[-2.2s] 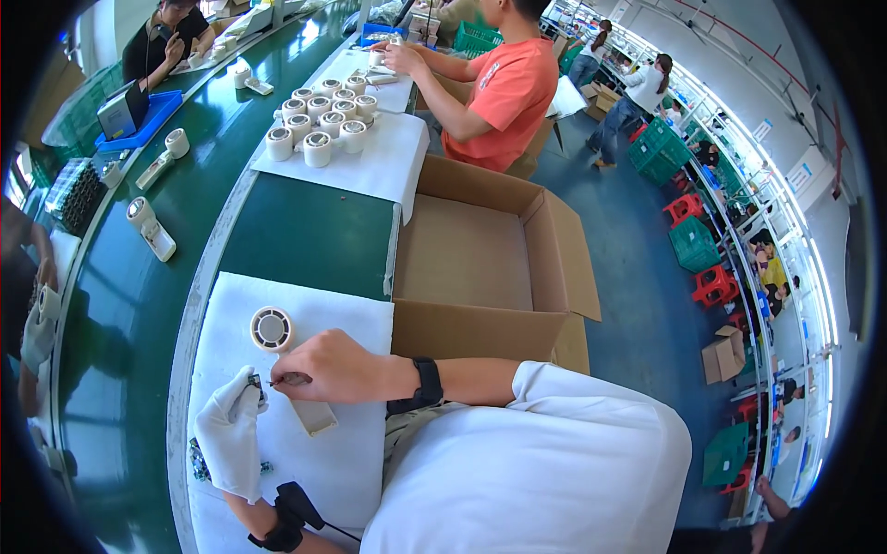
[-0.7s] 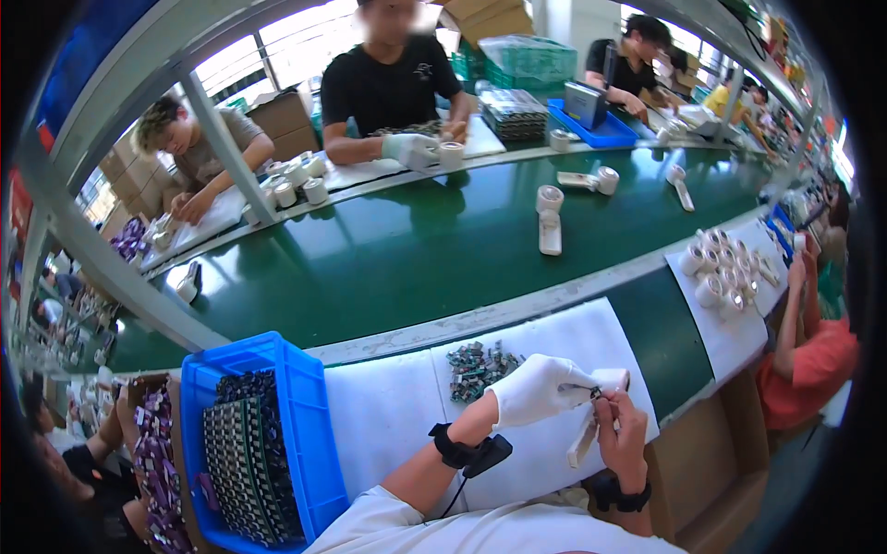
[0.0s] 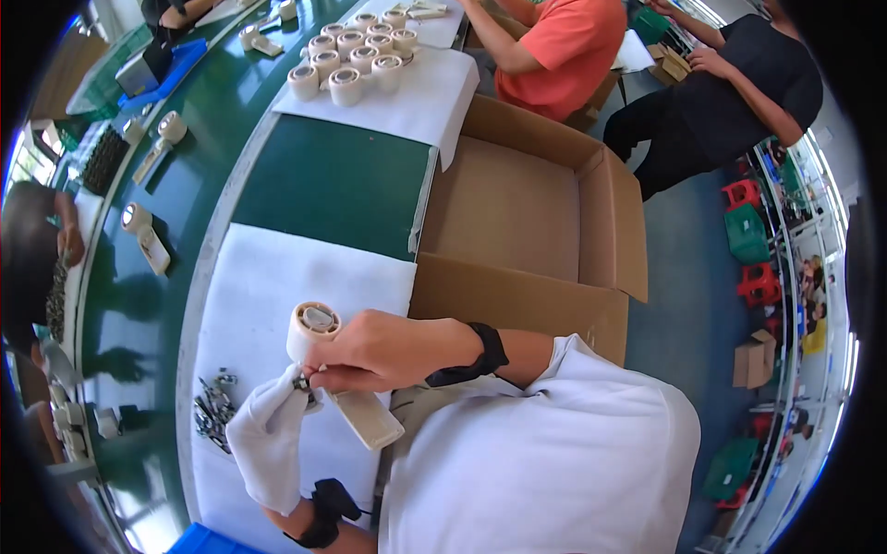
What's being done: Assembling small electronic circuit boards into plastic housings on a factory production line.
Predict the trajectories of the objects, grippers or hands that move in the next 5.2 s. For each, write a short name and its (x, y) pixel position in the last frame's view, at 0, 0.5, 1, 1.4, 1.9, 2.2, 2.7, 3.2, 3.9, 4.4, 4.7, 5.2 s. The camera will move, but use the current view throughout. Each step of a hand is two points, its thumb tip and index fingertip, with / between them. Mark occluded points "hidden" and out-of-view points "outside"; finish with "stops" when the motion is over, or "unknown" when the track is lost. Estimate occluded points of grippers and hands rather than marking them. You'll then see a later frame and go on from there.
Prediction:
white handheld fan housing: (340, 371) (352, 397) (348, 403) (338, 411) (336, 431) (335, 425) (341, 413) (328, 405) (323, 418) (319, 419) (313, 408) (305, 411)
small green circuit board: (302, 382) (329, 421) (328, 427) (315, 430) (313, 446) (314, 445) (327, 438) (308, 424) (304, 430) (310, 440) (306, 438) (301, 434)
left hand: (304, 395)/(299, 370) (327, 427)/(318, 407) (342, 427)/(326, 409) (344, 423)/(325, 401) (343, 427)/(324, 405) (345, 425)/(328, 403) (349, 429)/(335, 410) (330, 407)/(315, 389) (329, 410)/(303, 396) (337, 412)/(311, 401) (348, 408)/(314, 394) (247, 445)/(217, 443)
right hand: (323, 384)/(319, 371) (347, 426)/(343, 412) (350, 425)/(349, 409) (351, 407)/(348, 398) (350, 411)/(348, 402) (353, 410)/(351, 397) (353, 419)/(353, 403) (337, 384)/(329, 378) (340, 394)/(320, 393) (336, 398)/(326, 392) (337, 394)/(329, 385) (277, 353)/(240, 333)

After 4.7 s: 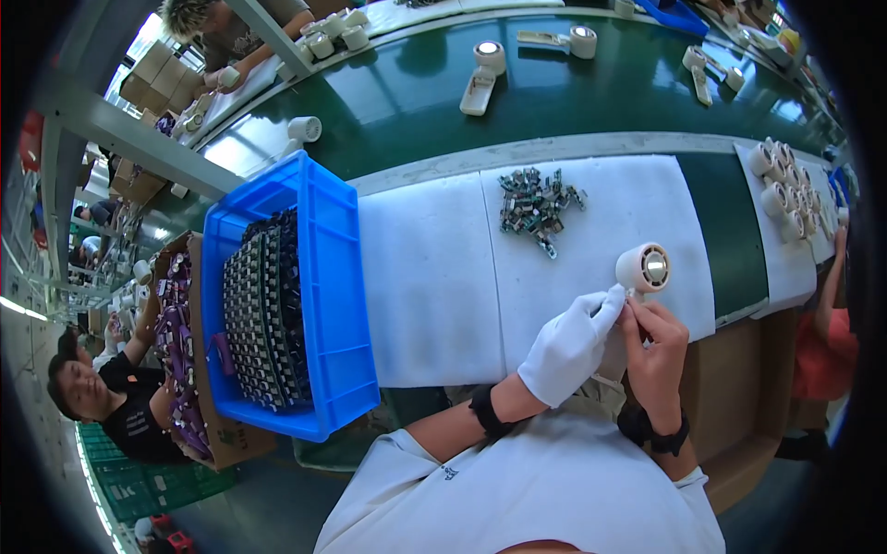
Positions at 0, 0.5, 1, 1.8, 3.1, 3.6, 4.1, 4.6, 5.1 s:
white handheld fan housing: (632, 298) (625, 283) (509, 81) stops
white handheld fan housing: (484, 76) (484, 76) (484, 76) (655, 253) (651, 255) (647, 254) (652, 251) (650, 263) (650, 260)
small green circuit board: (616, 303) (615, 296) (608, 183) (578, 62) (578, 62) (578, 62) (578, 62) (578, 62) hidden
small green circuit board: hidden hidden hidden (512, 293) (597, 322) (587, 275) (602, 256) (605, 268) (620, 261)
left hand: (602, 327)/(620, 291) (516, 236)/(499, 202) (492, 218)/(489, 197) (514, 300)/(515, 283) (594, 331)/(596, 304) (583, 290)/(582, 267) (605, 267)/(599, 245) (608, 281)/(606, 261) (611, 273)/(611, 243)
right hand: (623, 312)/(622, 302) (639, 244)/(637, 201) (522, 64)/(537, 65) (640, 285)/(645, 295) (622, 289)/(617, 267) (623, 281)/(621, 265) (625, 287)/(624, 270) (617, 291)/(621, 275) (630, 281)/(630, 270)

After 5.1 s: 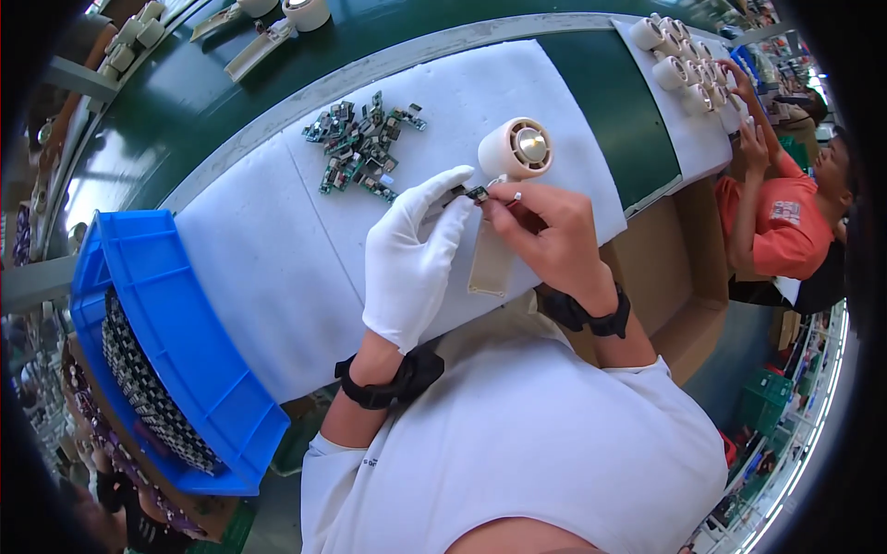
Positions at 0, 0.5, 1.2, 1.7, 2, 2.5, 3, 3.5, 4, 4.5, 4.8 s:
white handheld fan housing: (504, 197) (505, 211) (501, 217) (502, 213) (497, 213) (501, 210) (504, 195) (500, 220) outside outside outside
white handheld fan housing: (233, 14) (233, 14) (233, 14) (233, 14) (233, 14) (233, 14) (233, 14) (233, 14) (233, 14) (233, 14) (136, 99)
small green circuit board: (473, 194) (472, 206) (472, 224) (467, 217) (469, 214) (464, 219) (477, 212) (477, 241) outside outside outside
left hand: (464, 212)/(457, 175) (464, 228)/(464, 194) (464, 245)/(468, 214) (460, 238)/(459, 206) (462, 234)/(461, 202) (443, 240)/(445, 209) (450, 241)/(456, 208) (368, 173)/(342, 128) (377, 146)/(357, 111) (363, 147)/(345, 115) (368, 156)/(349, 129)
right hand: (492, 212)/(490, 198) (492, 221)/(491, 210) (487, 235)/(489, 223) (495, 234)/(491, 220) (498, 225)/(492, 210) (481, 226)/(479, 211) (470, 230)/(473, 220) (493, 213)/(477, 139) outside (253, 29)/(265, 2) (152, 97)/(168, 62)

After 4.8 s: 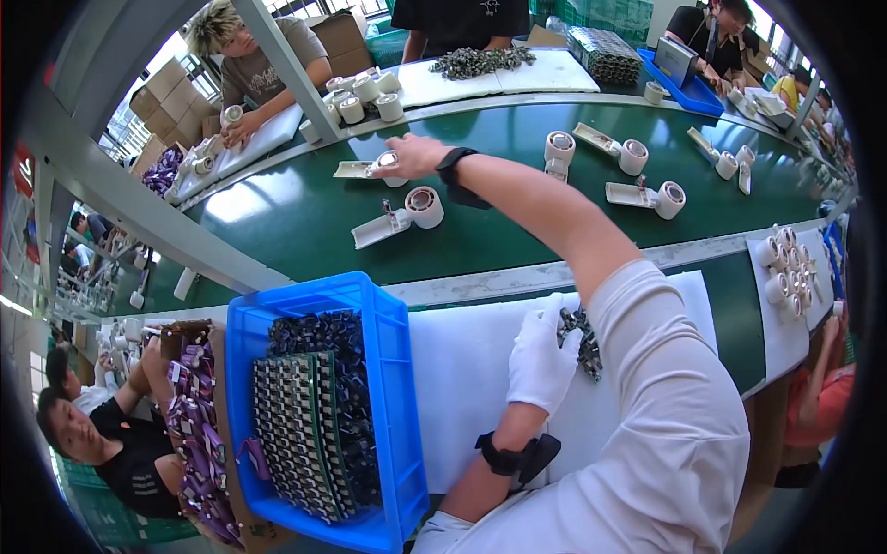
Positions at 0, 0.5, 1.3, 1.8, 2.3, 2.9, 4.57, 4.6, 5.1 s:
white handheld fan housing: (647, 198) (647, 198) (647, 198) (647, 198) (647, 198) (597, 203) (547, 211) (548, 211) (468, 224)
white handheld fan housing: (374, 169) (478, 126) (527, 138) (709, 305) (728, 314) stops
white handheld fan housing: (557, 155) (557, 155) (588, 222) (738, 362) (749, 325) stops
small green circuit board: (640, 184) (640, 184) (640, 184) (640, 184) (640, 184) (593, 195) (542, 198) (542, 199) (460, 213)
left hand: (571, 332)/(562, 305) (567, 328)/(564, 300) (550, 334)/(553, 308) (541, 327)/(544, 303) (542, 329)/(544, 303) (561, 329)/(564, 311) stops
right hand: (378, 173)/(396, 146) (499, 139)/(493, 108) (572, 166)/(568, 124) (733, 324)/(730, 285) (731, 274)/(734, 264) (601, 203)/(612, 172) (557, 191)/(569, 195) (556, 189)/(565, 195) (524, 184)/(532, 156)

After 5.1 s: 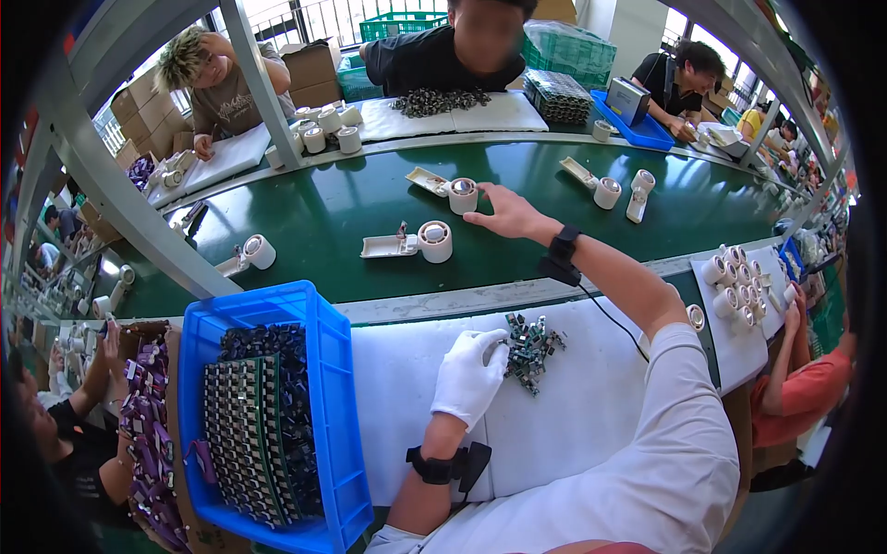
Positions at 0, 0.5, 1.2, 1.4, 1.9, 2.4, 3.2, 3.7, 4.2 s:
white handheld fan housing: (445, 188) (447, 183) (605, 388) (609, 393) (610, 381) (599, 391) (593, 410) stops
small green circuit board: hidden hidden hidden hidden (475, 339) (465, 354) (471, 350) (487, 356) (507, 356)
left hand: (503, 349)/(502, 332) (500, 348)/(496, 326) (498, 323)/(490, 311) (498, 319)/(487, 303) (492, 355)/(484, 338) (478, 364)/(479, 345) (470, 360)/(473, 337) (487, 367)/(496, 346) (509, 366)/(516, 342)
right hand: (464, 217)/(474, 191) (458, 205)/(469, 179) (645, 380)/(623, 356) (632, 381)/(618, 358) (593, 402)/(590, 390) (593, 408)/(585, 402) (575, 424)/(575, 418) (570, 415)/(573, 411) (572, 414)/(574, 411)

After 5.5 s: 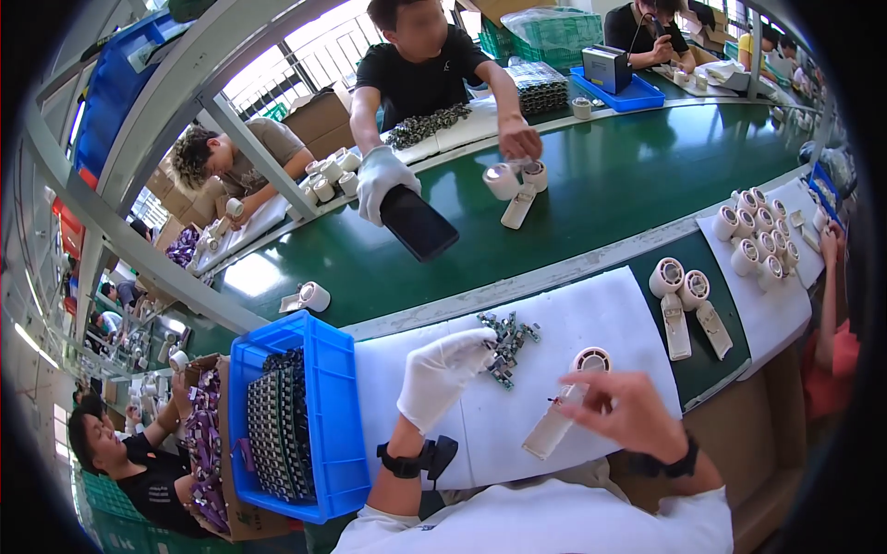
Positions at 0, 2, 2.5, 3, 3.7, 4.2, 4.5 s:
small green circuit board: (489, 343) (446, 322) (445, 324) (422, 313) (433, 337) stops
left hand: (482, 353)/(485, 331) (443, 330)/(445, 313) (438, 329)/(443, 311) (430, 323)/(422, 300) (429, 343)/(427, 325) (434, 349)/(432, 330) (434, 349)/(431, 330)

